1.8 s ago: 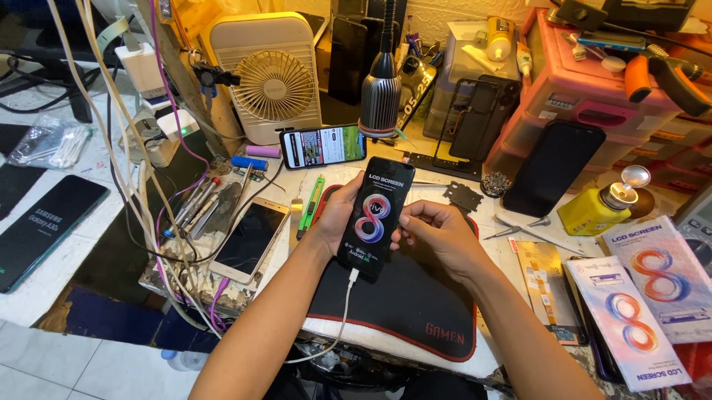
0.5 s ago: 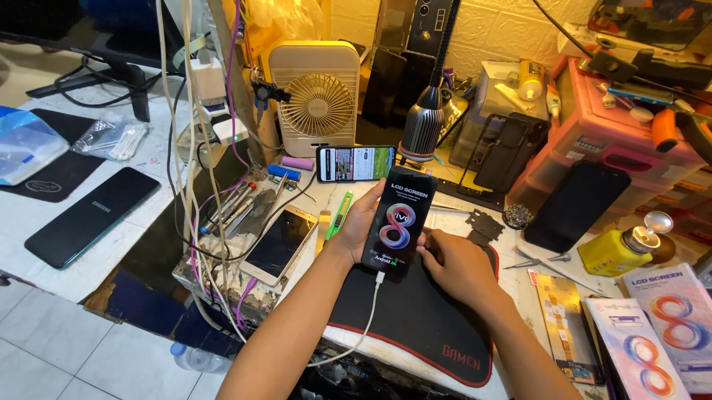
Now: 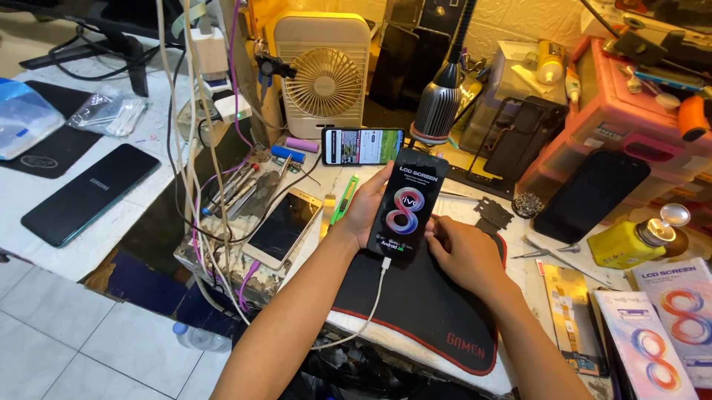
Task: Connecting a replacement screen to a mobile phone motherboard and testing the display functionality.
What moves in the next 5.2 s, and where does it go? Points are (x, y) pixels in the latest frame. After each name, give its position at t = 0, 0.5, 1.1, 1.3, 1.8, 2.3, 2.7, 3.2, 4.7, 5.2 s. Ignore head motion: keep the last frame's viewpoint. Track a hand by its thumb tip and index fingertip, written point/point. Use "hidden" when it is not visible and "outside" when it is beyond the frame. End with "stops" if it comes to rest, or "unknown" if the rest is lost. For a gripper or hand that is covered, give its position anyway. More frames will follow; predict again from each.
black phone with LCD screen film and attached white cable: (407, 207) (405, 205) (406, 206) (406, 205) (402, 206) (402, 203) (411, 206) (423, 202) (436, 198) (433, 200)
left hand: (394, 173)/(429, 187) (392, 171)/(428, 185) (394, 170)/(429, 185) (393, 170)/(428, 185) (391, 166)/(425, 182) (390, 169)/(420, 182) (386, 163)/(409, 174) (395, 174)/(404, 185) unknown
right hand: (429, 241)/(435, 237) (431, 243)/(434, 237) (431, 243)/(434, 236) (431, 243)/(434, 236) (436, 228)/(434, 238) (432, 216)/(405, 213) (432, 220)/(415, 204) (442, 215)/(427, 197) (457, 210)/(442, 194) (455, 216)/(441, 200)

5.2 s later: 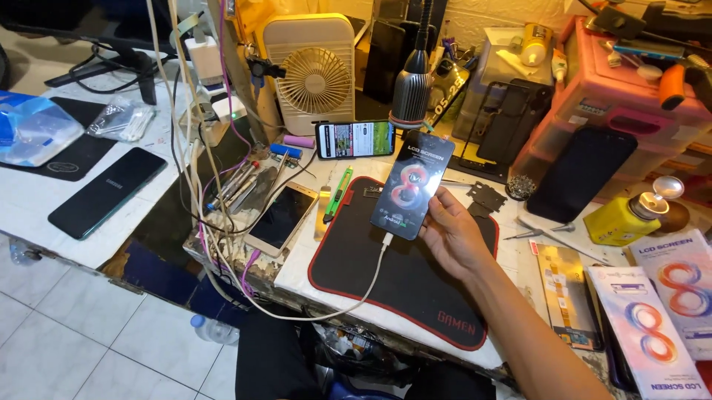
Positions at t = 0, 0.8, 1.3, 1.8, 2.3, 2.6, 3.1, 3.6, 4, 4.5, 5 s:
black phone with LCD screen film and attached white cable: (413, 184) (408, 190) (402, 188) (384, 191) (385, 194) (383, 197) (385, 195) (390, 201) (399, 194) stops
left hand: outside/(681, 398) (356, 245)/(346, 216) (376, 139)/(409, 153) (365, 145)/(401, 156) (371, 142)/(398, 157) (367, 149)/(395, 161) (371, 146)/(404, 159) (373, 138)/(398, 147) (374, 147)/(392, 158) (371, 144)/(392, 152) (372, 146)/(390, 150)
right hand: (433, 199)/(422, 185) (427, 203)/(416, 191) (418, 202)/(407, 189) (410, 202)/(394, 188) (409, 208)/(394, 194) (405, 210)/(390, 196) (408, 208)/(393, 197) (406, 214)/(396, 198) (413, 206)/(401, 191) stops

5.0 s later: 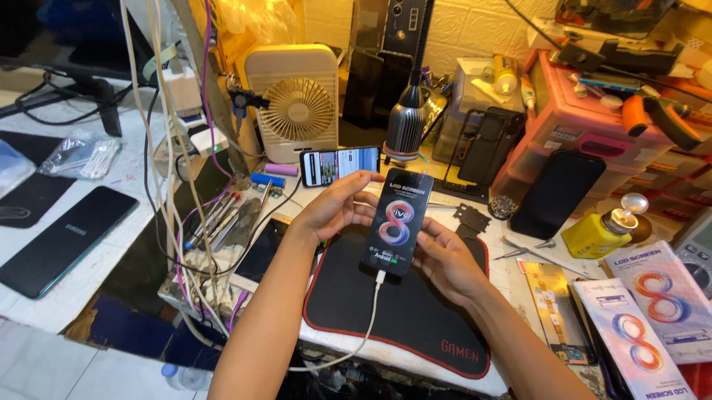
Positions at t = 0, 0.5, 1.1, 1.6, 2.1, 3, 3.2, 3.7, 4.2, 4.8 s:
black phone with LCD screen film and attached white cable: (398, 222) (394, 222) (397, 222) (396, 223) (397, 223) (398, 225) (397, 225) (391, 245) (388, 250) (388, 252)
left hand: (367, 176)/(383, 178) (366, 175)/(382, 177) (378, 201)/(384, 197) (377, 211)/(387, 194) (378, 210)/(387, 190) (376, 214)/(387, 191) (376, 214)/(387, 191) (368, 232)/(378, 216) (362, 241)/(375, 221) (366, 247)/(377, 223)
right hand: (416, 233)/(402, 221) (417, 234)/(402, 224) (417, 232)/(403, 221) (415, 237)/(402, 222) (415, 236)/(400, 221) (414, 237)/(400, 220) (415, 238)/(401, 220) (408, 265)/(392, 243) (404, 274)/(387, 249) (407, 273)/(389, 254)

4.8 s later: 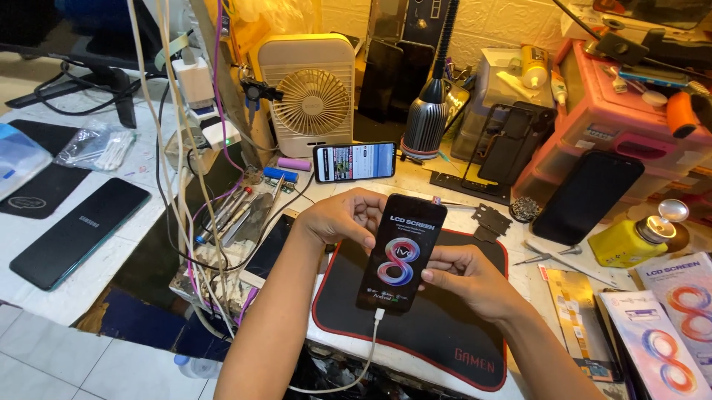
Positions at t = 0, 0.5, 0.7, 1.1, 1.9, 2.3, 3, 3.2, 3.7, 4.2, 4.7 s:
black phone with LCD screen film and attached white cable: (402, 253) (413, 233) (415, 231) (416, 231) (415, 217) (414, 215) (416, 214) (416, 213) (416, 214) (418, 216) (419, 223)
left hand: (379, 248)/(391, 223) (392, 210)/(396, 203) (394, 209)/(399, 202) (395, 209)/(402, 202) (398, 211)/(405, 195) (398, 210)/(405, 195) (401, 212)/(405, 192) (401, 213)/(404, 191) (400, 213)/(404, 192) (404, 217)/(409, 192) (404, 227)/(413, 196)
right hand: (421, 276)/(403, 255) (434, 245)/(417, 235) (439, 241)/(421, 231) (440, 240)/(422, 230) (418, 254)/(414, 284) (417, 254)/(419, 281) (408, 254)/(413, 272) (409, 255)/(413, 271) (409, 256)/(411, 271) (423, 249)/(420, 275) (424, 251)/(435, 286)

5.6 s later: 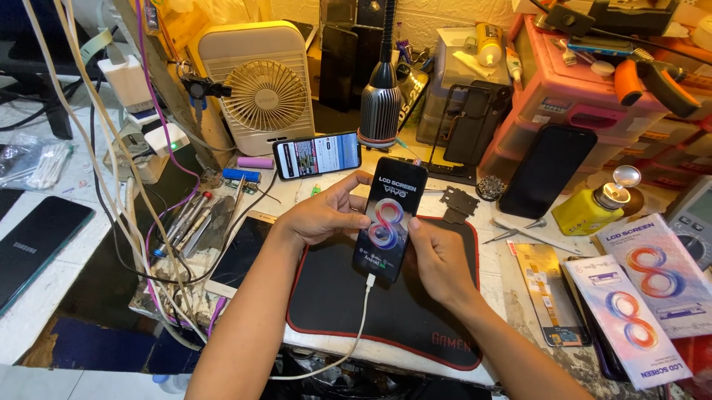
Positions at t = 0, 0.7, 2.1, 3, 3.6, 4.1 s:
black phone with LCD screen film and attached white cable: (389, 219) (400, 246) (406, 263) (408, 266) (395, 272) (392, 272)
left hand: (372, 224)/(380, 188) (381, 255)/(397, 215) (384, 270)/(405, 234) (384, 268)/(406, 235) (378, 269)/(403, 236) (378, 270)/(404, 237)
right hand: (414, 220)/(407, 261) (440, 211)/(442, 188) (426, 213)/(423, 205) (456, 198)/(442, 196) (455, 237)/(413, 207) (416, 275)/(409, 205)

